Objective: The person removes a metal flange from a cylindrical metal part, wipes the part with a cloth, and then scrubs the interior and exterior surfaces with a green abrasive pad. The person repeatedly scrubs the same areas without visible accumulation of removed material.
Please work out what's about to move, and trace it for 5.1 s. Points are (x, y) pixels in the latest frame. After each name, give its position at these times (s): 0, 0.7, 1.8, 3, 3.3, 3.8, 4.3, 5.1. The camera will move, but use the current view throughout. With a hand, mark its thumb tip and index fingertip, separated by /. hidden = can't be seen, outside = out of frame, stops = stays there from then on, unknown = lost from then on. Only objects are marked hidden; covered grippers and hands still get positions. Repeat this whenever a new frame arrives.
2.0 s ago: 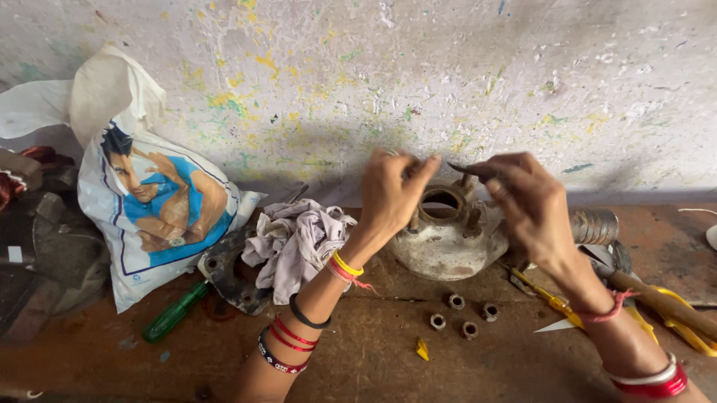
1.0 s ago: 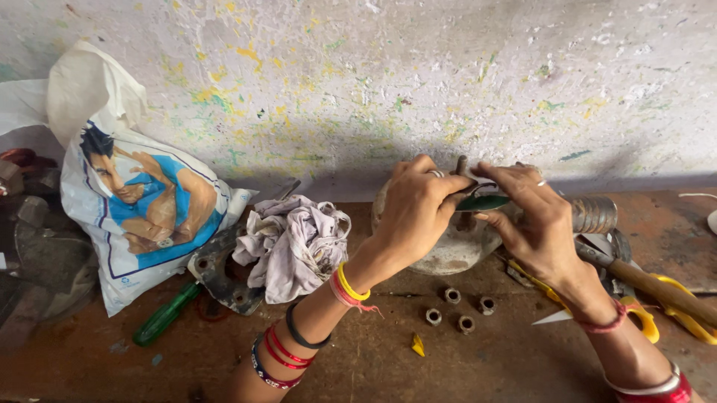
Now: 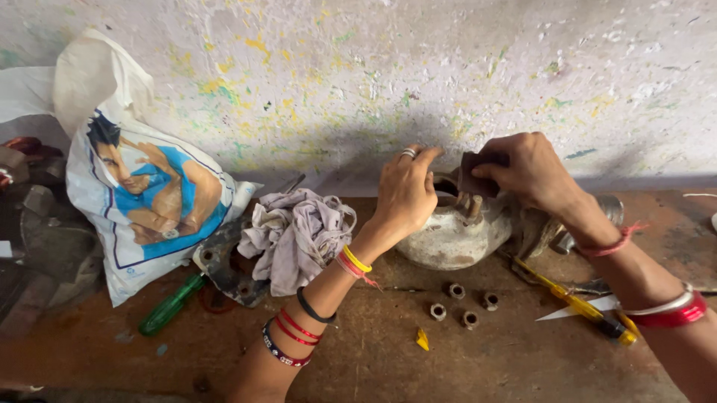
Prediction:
green-backed dark abrasive pad: (479, 175) (484, 178) (495, 163) (445, 259) (462, 259) (462, 265) (464, 277) (436, 262)
left hand: (427, 179)/(437, 154) (440, 182)/(447, 159) (441, 181)/(446, 169) (449, 196)/(450, 179) (440, 192)/(443, 178) (440, 190)/(442, 179) (442, 188)/(444, 178) (440, 184)/(442, 178)
right hand: (482, 175)/(480, 170) (485, 175)/(488, 167) (505, 168)/(503, 155) (464, 283)/(437, 255) (486, 286)/(453, 255) (481, 296)/(447, 249) (470, 281)/(447, 245) (458, 262)/(446, 231)

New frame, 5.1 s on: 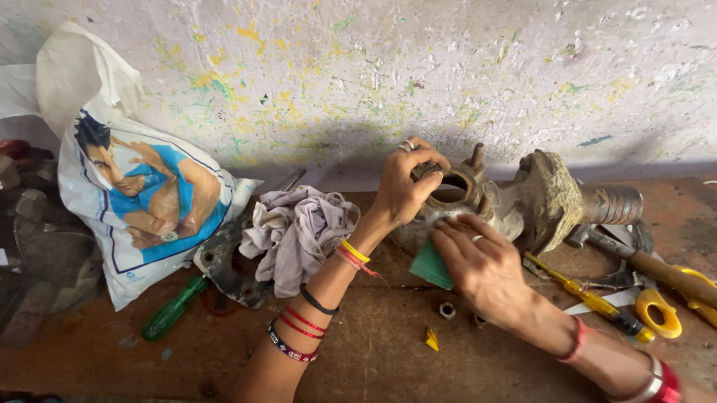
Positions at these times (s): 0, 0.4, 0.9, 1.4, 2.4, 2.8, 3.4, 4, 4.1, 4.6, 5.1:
green-backed dark abrasive pad: (436, 261) (428, 261) (448, 277) (483, 277) (476, 291) (494, 279) (523, 204) (528, 153) (527, 154) (481, 140) (422, 166)
left hand: (439, 177)/(441, 170) (438, 178)/(441, 170) (438, 179)/(440, 170) (438, 179)/(440, 172) (440, 177)/(443, 169) (439, 178)/(443, 171) (440, 178)/(443, 170) (438, 174)/(441, 171) (437, 177)/(440, 171) (439, 172)/(433, 132) (392, 141)/(412, 128)
right hand: (459, 260)/(446, 228) (455, 261)/(442, 231) (456, 261)/(438, 237) (483, 277)/(463, 250) (481, 278)/(463, 253) (490, 270)/(473, 248) (523, 211)/(512, 185) (526, 157)/(546, 135) (528, 153)/(535, 134) (490, 138)/(481, 120) (440, 164)/(438, 159)

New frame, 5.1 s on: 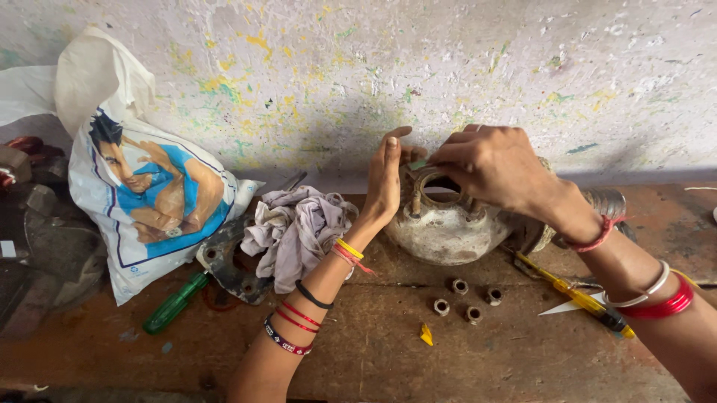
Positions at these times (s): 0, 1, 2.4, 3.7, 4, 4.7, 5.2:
green-backed dark abrasive pad: (420, 165) (426, 192) (412, 194) (403, 194) (400, 201) (405, 212) (389, 206)
left hand: (392, 141)/(411, 130) (408, 195)/(420, 169) (391, 198)/(390, 189) (425, 211)/(388, 163) (399, 202)/(399, 184) (403, 238)/(379, 172) (411, 261)/(395, 174)
right hand: (437, 163)/(435, 158) (435, 217)/(429, 172) (439, 205)/(441, 191) (443, 246)/(423, 218) (438, 236)/(427, 209) (407, 201)/(405, 198) (402, 193)/(408, 200)

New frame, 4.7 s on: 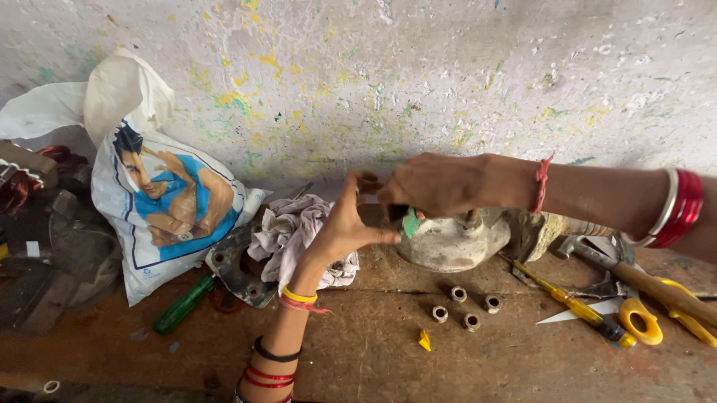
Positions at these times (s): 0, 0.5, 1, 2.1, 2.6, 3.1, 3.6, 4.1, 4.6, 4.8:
green-backed dark abrasive pad: (403, 217) (388, 211) hidden (390, 210) (392, 216) (394, 223) (391, 200) (390, 206) (389, 213) (405, 176)
left hand: (401, 242)/(379, 179) (409, 265)/(396, 181) (412, 273)/(400, 183) (408, 267)/(393, 188) (412, 265)/(400, 180) (410, 265)/(398, 185) (410, 266)/(388, 184) (410, 268)/(392, 183) (409, 266)/(394, 185) (410, 265)/(399, 183)
right hand: (405, 206)/(403, 204) (401, 200)/(407, 207) (426, 217)/(425, 211) (404, 207)/(395, 209) (431, 217)/(433, 212) (398, 204)/(392, 207) (403, 203)/(409, 202) (421, 218)/(413, 215) (402, 205)/(405, 201) (407, 179)/(423, 168)

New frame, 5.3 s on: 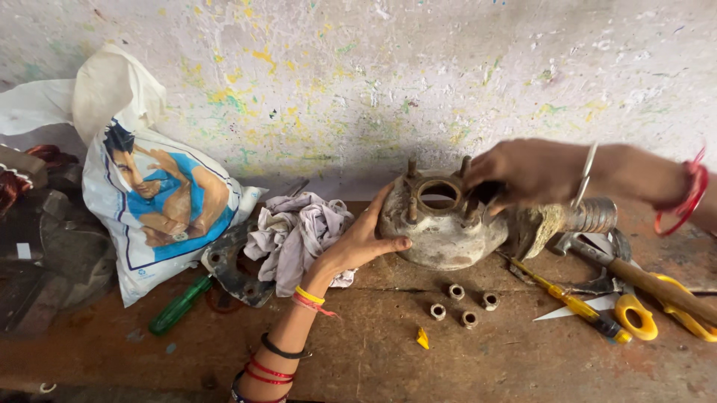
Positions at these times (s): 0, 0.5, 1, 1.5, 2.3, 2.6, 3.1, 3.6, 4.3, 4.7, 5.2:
green-backed dark abrasive pad: (484, 194) (464, 226) (449, 202) (442, 201) (442, 208) (442, 206) (445, 198) (473, 140) (445, 157) (461, 172) (446, 164)
right hand: (480, 207)/(460, 201) (470, 215)/(459, 209) (449, 212)/(463, 209) (448, 199)/(464, 199) (450, 197)/(461, 201) (453, 204)/(457, 206) (448, 199)/(461, 202) (471, 149)/(463, 144) (446, 163)/(460, 164) (452, 175)/(463, 173) (447, 169)/(451, 171)

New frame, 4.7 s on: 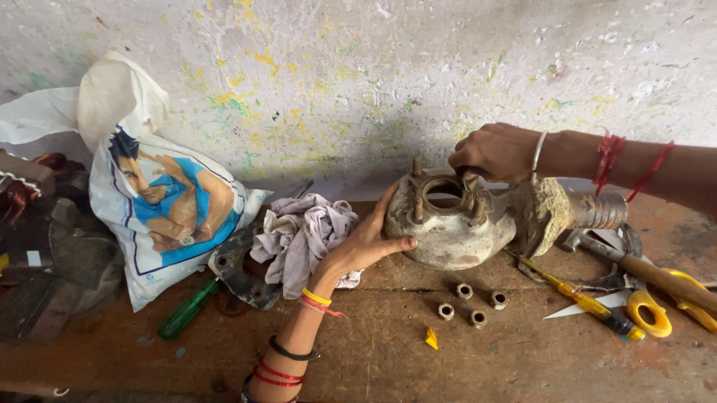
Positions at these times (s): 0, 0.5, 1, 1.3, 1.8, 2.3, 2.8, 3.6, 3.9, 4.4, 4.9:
green-backed dark abrasive pad: (466, 171) (450, 163) (456, 154) (452, 165) (456, 151) (419, 137) (396, 163) (400, 172) (400, 157) (399, 157) (406, 159)
left hand: (416, 246)/(399, 179) (416, 246)/(398, 179) (418, 246)/(400, 179) (417, 246)/(401, 179) (416, 246)/(399, 179) (415, 247)/(398, 180) (416, 247)/(399, 179) (418, 246)/(401, 181) (421, 246)/(402, 180) (414, 187)/(390, 140) (417, 169)/(408, 148)
right hand: (457, 175)/(468, 172) (452, 168)/(456, 170) (455, 154)/(474, 162) (461, 167)/(461, 170) (454, 156)/(468, 160) (416, 148)/(412, 141) (395, 165)/(411, 161) (400, 169)/(421, 163) (403, 158)/(416, 158) (413, 173)/(395, 137) (512, 154)/(503, 138)

